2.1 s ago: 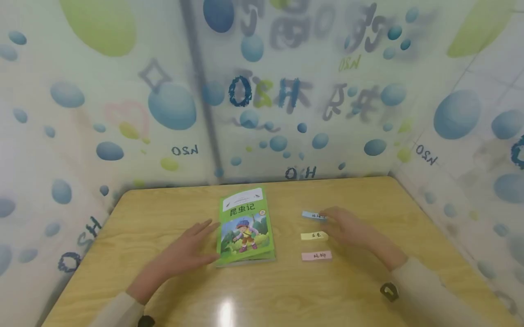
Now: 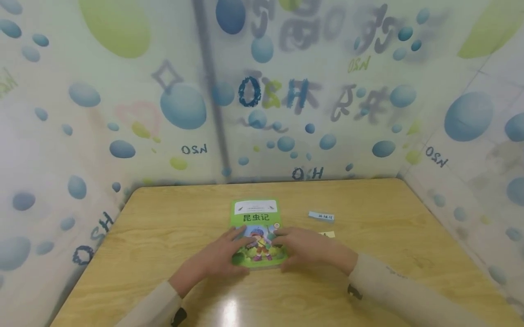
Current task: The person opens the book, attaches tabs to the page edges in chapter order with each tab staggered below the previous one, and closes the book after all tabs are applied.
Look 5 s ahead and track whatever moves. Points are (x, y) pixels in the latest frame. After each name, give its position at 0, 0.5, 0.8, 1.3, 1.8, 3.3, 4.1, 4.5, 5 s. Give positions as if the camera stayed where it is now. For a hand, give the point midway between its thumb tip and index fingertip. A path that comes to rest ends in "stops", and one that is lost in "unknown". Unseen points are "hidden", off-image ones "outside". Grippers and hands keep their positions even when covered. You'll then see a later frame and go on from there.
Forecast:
green illustrated paperback book: (258, 234) (258, 234) (258, 233) (258, 231) (257, 231) (251, 232) (234, 231) stops
left hand: (247, 255) (250, 253) (254, 250) (252, 247) (243, 239) (224, 231) (195, 227) (215, 234) (232, 236)
right hand: (271, 258) (271, 256) (270, 254) (279, 236) (284, 244) (284, 245) (283, 246) (276, 248) (266, 254)

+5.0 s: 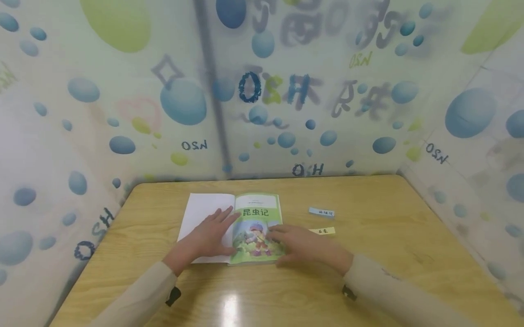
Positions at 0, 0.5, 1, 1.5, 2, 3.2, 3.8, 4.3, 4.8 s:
right hand: (266, 250) (271, 252) (274, 250) (273, 251) (274, 240) (278, 242) (271, 244) (270, 244) (268, 249)

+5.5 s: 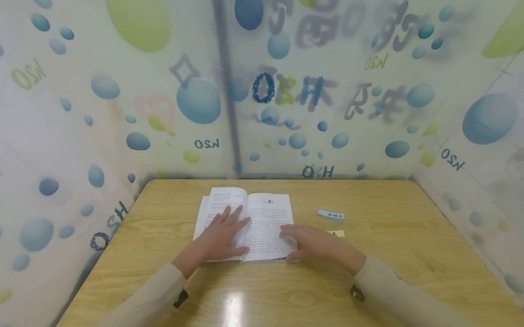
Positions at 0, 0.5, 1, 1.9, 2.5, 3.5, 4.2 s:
left hand: (244, 234) (241, 235) (242, 235) (255, 241) (241, 233) (207, 216) (230, 224)
right hand: (278, 247) (279, 248) (279, 248) (285, 235) (291, 235) (286, 238) (274, 251)

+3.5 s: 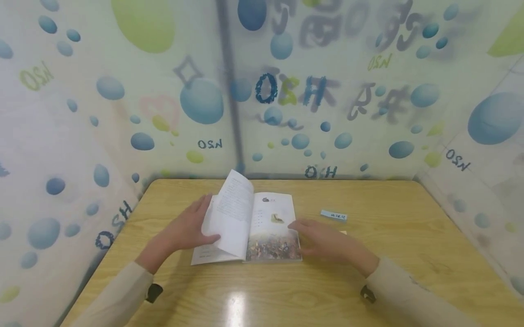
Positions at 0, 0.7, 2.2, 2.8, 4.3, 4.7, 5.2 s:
left hand: (210, 215) (232, 224) (241, 229) (259, 244) (259, 242) (257, 240) (250, 237)
right hand: (289, 239) (276, 251) (280, 252) (282, 247) (283, 246) (292, 239) (294, 241)

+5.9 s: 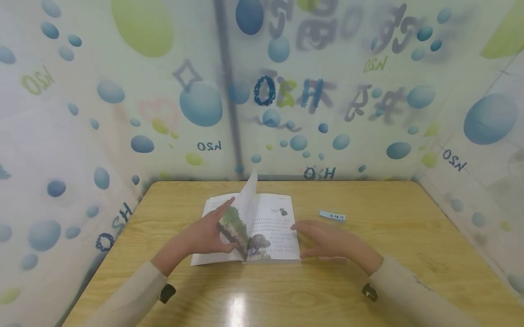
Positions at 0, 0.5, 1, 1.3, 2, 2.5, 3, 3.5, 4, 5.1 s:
left hand: (232, 221) (216, 212) (208, 217) (215, 220) (249, 230) (244, 225) (246, 211) (247, 204) (248, 214) (249, 231)
right hand: (291, 243) (290, 243) (287, 243) (283, 245) (263, 251) (267, 252) stops

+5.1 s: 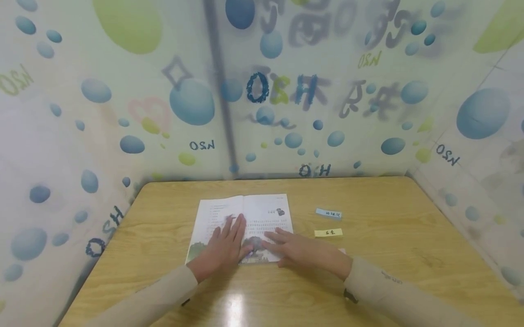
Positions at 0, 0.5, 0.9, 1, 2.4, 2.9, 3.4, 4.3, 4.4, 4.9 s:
blue paper index tab: (328, 213) (328, 213) hidden hidden (328, 214) (329, 214) (332, 214) (312, 215) (309, 215) (297, 217)
left hand: (244, 232) (245, 233) (246, 234) (247, 233) (247, 238) (247, 238) (248, 238) (246, 223) (249, 222) (261, 221)
right hand: (264, 253) (274, 247) (303, 226) (310, 221) (326, 220) (327, 220) (330, 218) (310, 219) (307, 220) (295, 222)

